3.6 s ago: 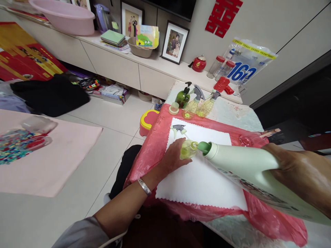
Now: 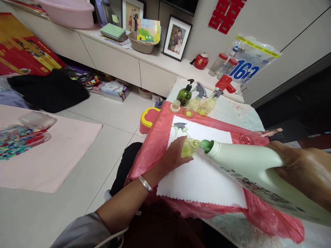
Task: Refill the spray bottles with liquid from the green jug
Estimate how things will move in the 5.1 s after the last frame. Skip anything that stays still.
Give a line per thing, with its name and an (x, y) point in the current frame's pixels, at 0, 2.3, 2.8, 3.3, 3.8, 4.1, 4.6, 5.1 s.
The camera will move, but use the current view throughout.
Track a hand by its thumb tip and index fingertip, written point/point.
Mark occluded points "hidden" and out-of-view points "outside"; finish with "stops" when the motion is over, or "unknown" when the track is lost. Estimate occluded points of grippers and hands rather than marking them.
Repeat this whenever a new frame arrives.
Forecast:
pale green detergent jug: hidden hidden hidden (253, 167) (251, 135) (235, 132) (237, 136) (237, 138)
left hand: (192, 160)/(187, 137) (191, 159)/(187, 137) (192, 159)/(187, 137) (192, 159)/(184, 136) (188, 159)/(182, 135) (188, 157)/(182, 136) (187, 150)/(183, 136) (182, 136)/(180, 137)

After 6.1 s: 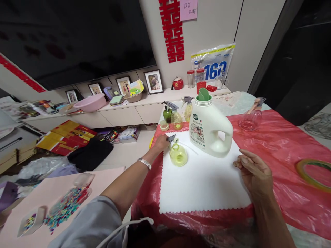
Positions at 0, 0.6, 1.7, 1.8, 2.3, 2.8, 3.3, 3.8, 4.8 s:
grey trigger spray head with tube: (171, 138) (172, 138) (133, 118) (136, 118) (144, 118) (168, 136) (168, 137) (170, 135) (171, 141)
left hand: (171, 141)/(169, 138) (171, 140)/(168, 138) (140, 119)/(138, 114) (143, 119)/(141, 113) (153, 120)/(150, 113) (173, 140)/(174, 134) (174, 141)/(173, 139) (174, 138)/(174, 137) (174, 145)/(174, 144)
right hand: (243, 158)/(241, 151) (241, 159)/(240, 152) (239, 159)/(238, 152) (239, 159)/(238, 152) (239, 159)/(238, 152) (239, 159)/(238, 152) (237, 160)/(236, 153) stops

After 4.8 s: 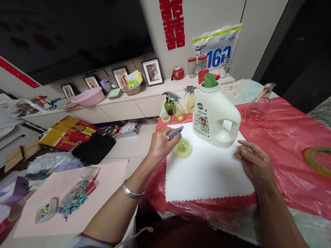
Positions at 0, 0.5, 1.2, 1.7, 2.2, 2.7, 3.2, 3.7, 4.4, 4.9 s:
right hand: (242, 150)/(240, 142) (238, 151)/(238, 143) (178, 139)/(177, 138) (178, 140)/(177, 138) (179, 140)/(180, 137) (180, 140)/(182, 137) (181, 140)/(184, 138) (185, 141)/(182, 136) stops

